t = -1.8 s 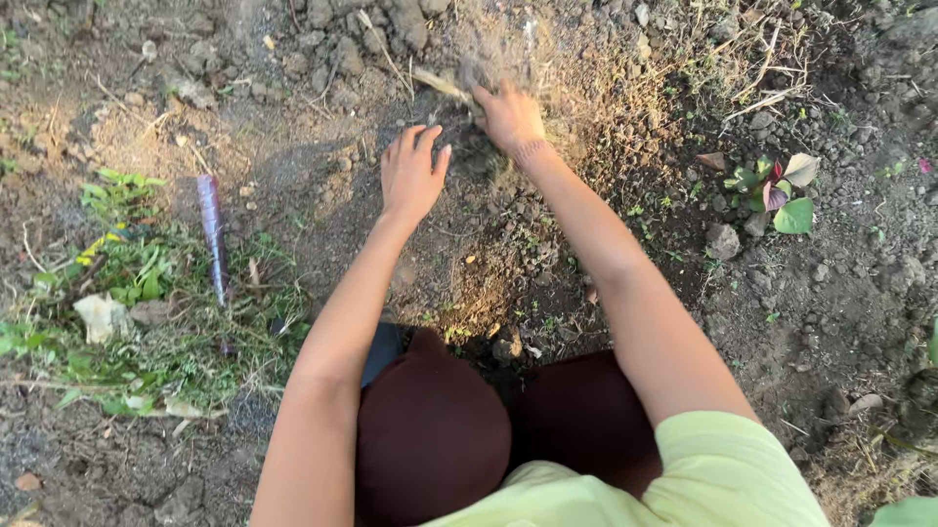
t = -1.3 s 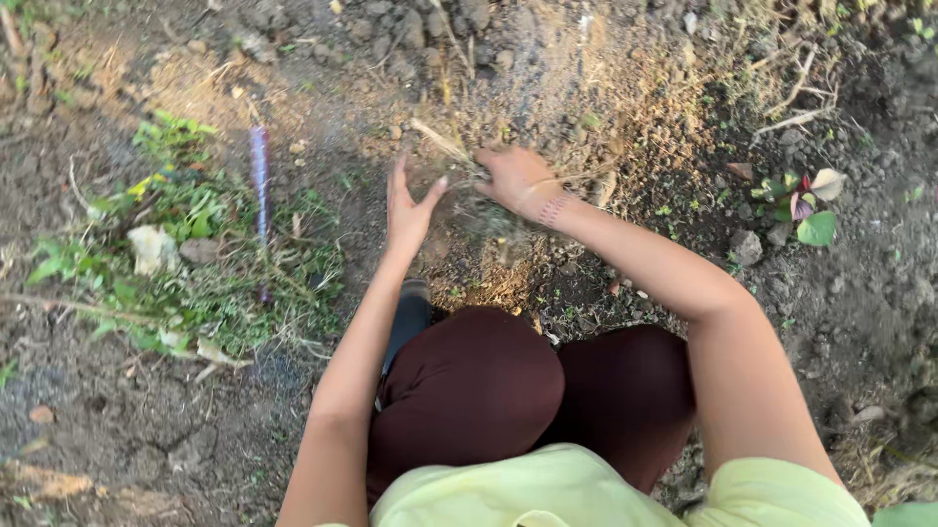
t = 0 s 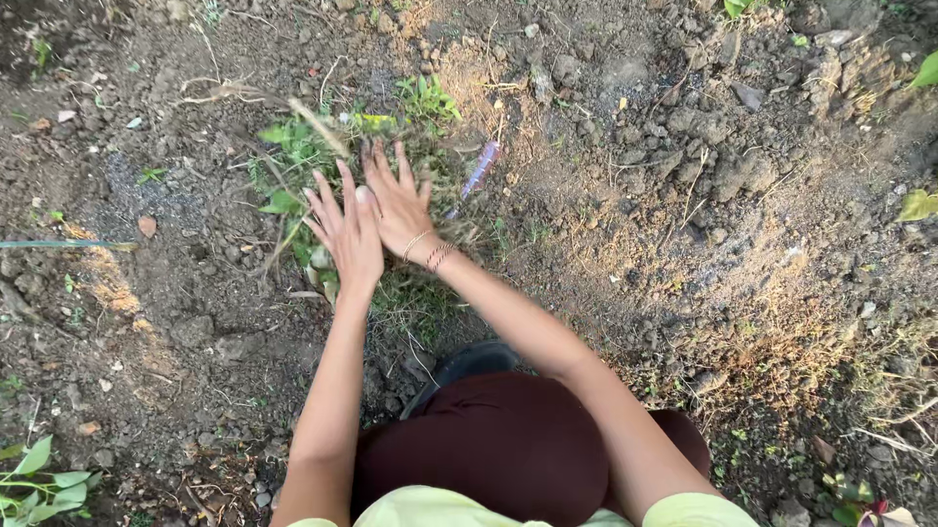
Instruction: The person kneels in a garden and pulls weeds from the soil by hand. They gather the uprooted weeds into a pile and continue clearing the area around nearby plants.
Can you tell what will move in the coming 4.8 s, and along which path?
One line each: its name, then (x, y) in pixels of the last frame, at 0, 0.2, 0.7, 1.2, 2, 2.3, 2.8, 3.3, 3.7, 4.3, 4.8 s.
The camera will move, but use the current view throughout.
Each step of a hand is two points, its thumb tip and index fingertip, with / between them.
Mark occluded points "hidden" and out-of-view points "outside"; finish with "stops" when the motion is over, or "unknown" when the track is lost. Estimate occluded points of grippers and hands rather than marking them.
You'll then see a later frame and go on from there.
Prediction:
bunch of weeds with a pale flat stalk: (375, 168) (385, 171) (410, 180) stops
small tuft of weeds: hidden hidden hidden hidden (670, 430) (670, 430) (680, 450) (704, 497) (714, 482) (753, 496) (667, 349)
left hand: (368, 195)/(341, 163) (390, 197)/(354, 164) (411, 191)/(359, 155) (559, 263)/(559, 220) (675, 387)/(708, 371) (698, 418)/(740, 410) (697, 438)/(735, 434) (696, 435)/(731, 430) (699, 439)/(732, 434) (721, 446)/(755, 443) (710, 390)/(734, 350)
right hand: (362, 193)/(368, 150) (385, 192)/(381, 152) (478, 194)/(492, 192) (613, 292)/(609, 269) (680, 460)/(698, 446) (666, 489)/(699, 485) (698, 474)/(698, 472) (702, 513)/outside (739, 522)/(739, 523) outside (684, 376)/(691, 373)

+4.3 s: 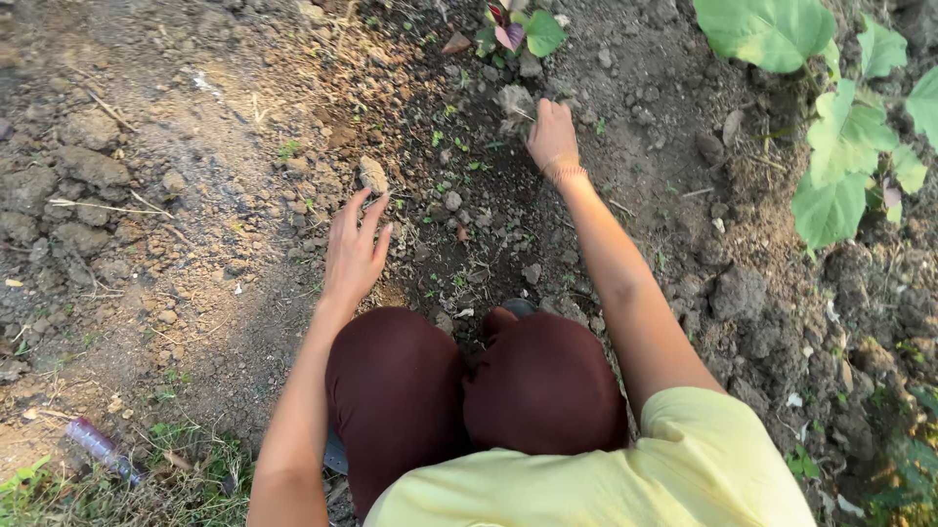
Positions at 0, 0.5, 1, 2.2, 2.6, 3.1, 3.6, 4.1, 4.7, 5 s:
small tuft of weeds: (519, 120) (331, 228) (149, 483) hidden hidden hidden hidden hidden hidden hidden
left hand: (388, 230)/(381, 196) (284, 280)/(236, 253) outside outside (104, 436)/(33, 441) (226, 203)/(179, 163) (363, 137)/(322, 76) (396, 33)/outside outside outside
right hand: (538, 126)/(541, 116) (323, 251)/(327, 236) (123, 504)/(120, 483) (137, 485)/(108, 480) (204, 279)/(185, 265) (340, 108)/(329, 89) (411, 128)/(406, 98) (445, 82)/(440, 38) outside outside

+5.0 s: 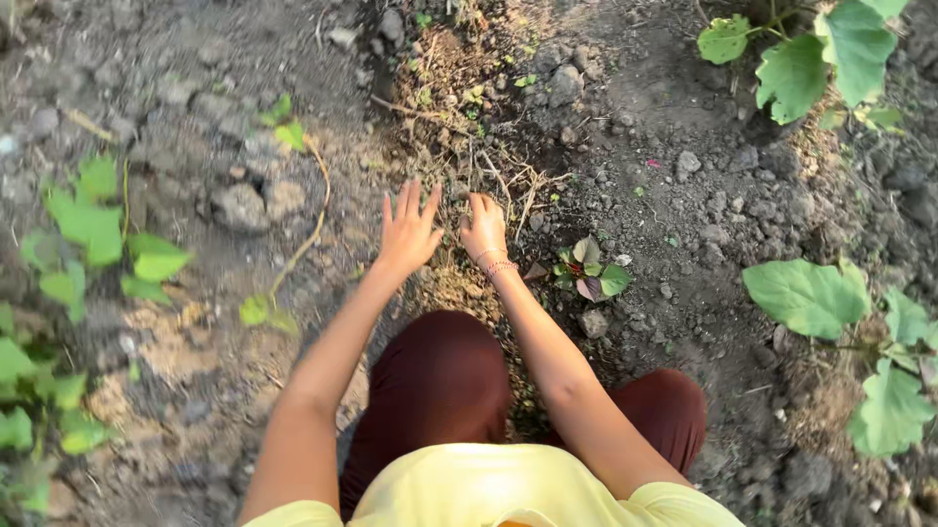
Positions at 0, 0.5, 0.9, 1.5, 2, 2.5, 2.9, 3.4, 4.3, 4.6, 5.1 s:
bundle of dry grey-green weeds and twigs: (491, 179) (491, 179) (491, 179) (491, 179) (491, 179) (478, 178) (465, 185) (444, 153) (428, 187) (418, 198) (428, 180)
left hand: (442, 232)/(436, 185) (433, 235)/(435, 193) (424, 215)/(421, 174) (453, 222)/(451, 184) (462, 219)/(458, 182) (446, 220)/(439, 185) (447, 220)/(439, 185) (430, 209)/(420, 176) (391, 150)/(427, 171) (389, 165)/(412, 180) (403, 162)/(414, 166)
right hand: (466, 216)/(469, 193) (454, 216)/(456, 198) (460, 215)/(462, 198) (567, 170)/(588, 160) (628, 191)/(632, 180) (491, 184)/(534, 171) (472, 222)/(476, 206) (429, 174)/(441, 140) (421, 170)/(431, 150) (391, 179)/(408, 159) (433, 116)/(456, 104)

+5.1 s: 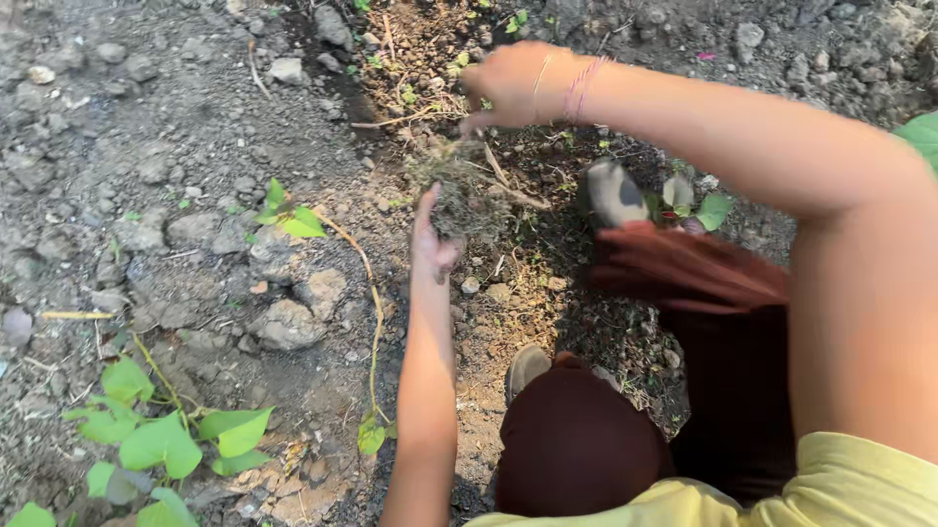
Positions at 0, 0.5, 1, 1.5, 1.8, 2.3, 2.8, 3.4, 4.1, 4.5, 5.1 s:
bundle of dry grey-green weeds and twigs: (462, 193) (442, 192) (444, 206) (423, 209) (428, 199) (429, 157) (431, 128) (399, 99) (415, 110) (413, 126) (422, 83)
left hand: (436, 192)/(445, 188) (415, 190)/(424, 190) (415, 203)/(419, 203) (405, 211)/(389, 230) (404, 194)/(405, 202) (406, 155)/(410, 163) (410, 131)/(414, 139) (384, 111)/(376, 116) (441, 136)/(422, 141) (433, 130)/(419, 152) (442, 82)/(386, 106)
right hand: (470, 132)/(485, 103) (506, 128)/(518, 93) (475, 90)/(468, 81) (432, 134)/(433, 121) (477, 90)/(482, 86) (526, 32)/(524, 26) (466, 67)/(462, 61) (406, 59)/(404, 67) (418, 114)/(418, 101) (426, 9)/(445, 32) outside

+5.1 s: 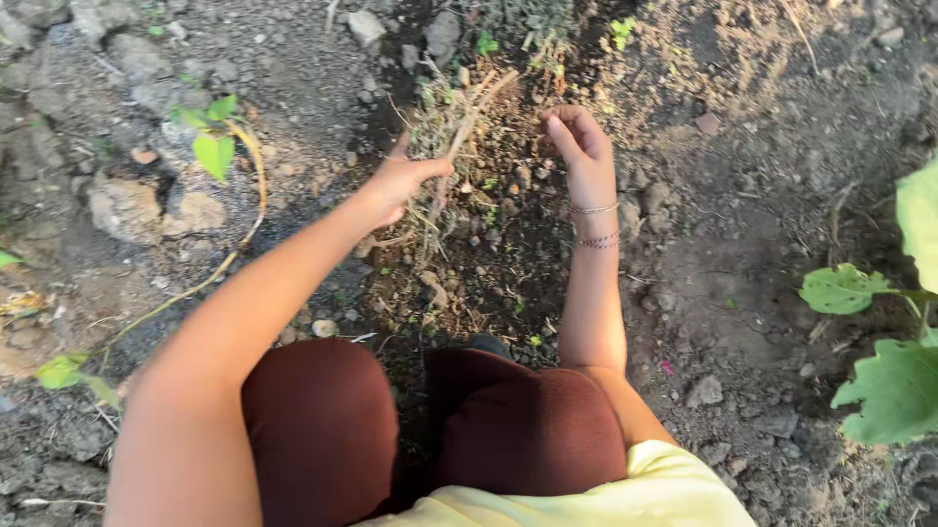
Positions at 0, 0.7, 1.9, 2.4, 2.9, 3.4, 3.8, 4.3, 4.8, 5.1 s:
bundle of dry grey-green weeds and twigs: (437, 154) (471, 121) (391, 12) (389, 25) outside outside outside outside outside outside
left hand: (449, 171)/(405, 135) (482, 131)/(430, 99) (387, 22)/(354, 17) (379, 30)/(353, 43) outside/(350, 9) outside (385, 2)/(344, 2) outside/(341, 11) outside outside/(446, 21)
right hand: (556, 122)/(550, 121) (626, 75)/(616, 68) outside outside outside (468, 18)/outside (506, 58)/(500, 34) (527, 45)/(540, 28) (513, 36)/(536, 27) outside

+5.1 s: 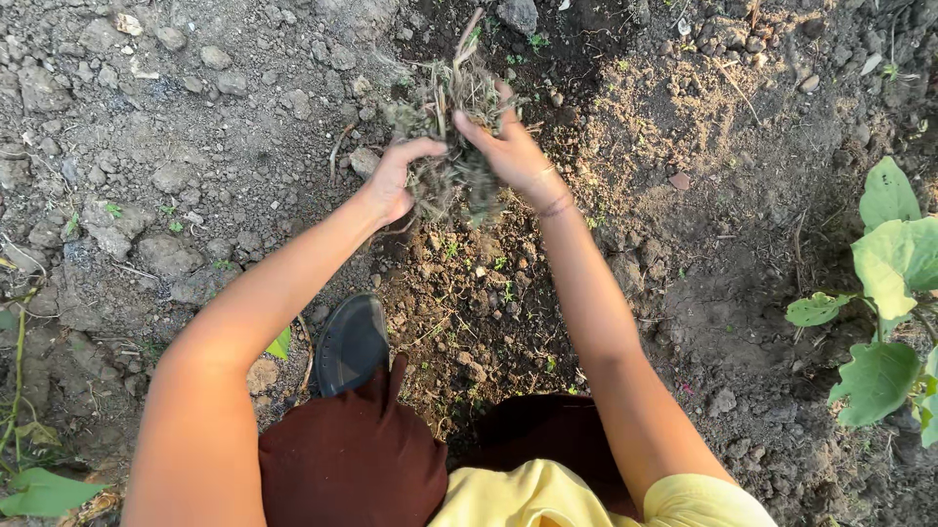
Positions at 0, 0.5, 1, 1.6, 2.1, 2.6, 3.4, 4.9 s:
bundle of dry grey-green weeds and twigs: (447, 139) (389, 157) (382, 171) (359, 149) (361, 117) (347, 114) (329, 127) (311, 127)
left hand: (438, 145)/(437, 143) (399, 149)/(402, 140) (382, 176)/(389, 170) (354, 154)/(367, 153) (357, 117)/(370, 116) (347, 108)/(358, 106) (320, 126)/(335, 127) (295, 118)/(314, 124)
right hand: (452, 121)/(469, 88) (497, 122)/(447, 120) (478, 152)/(484, 154) (484, 48)/(474, 28) (469, 79)/(473, 79) (458, 78)/(463, 80) (440, 10)/(446, 5) outside

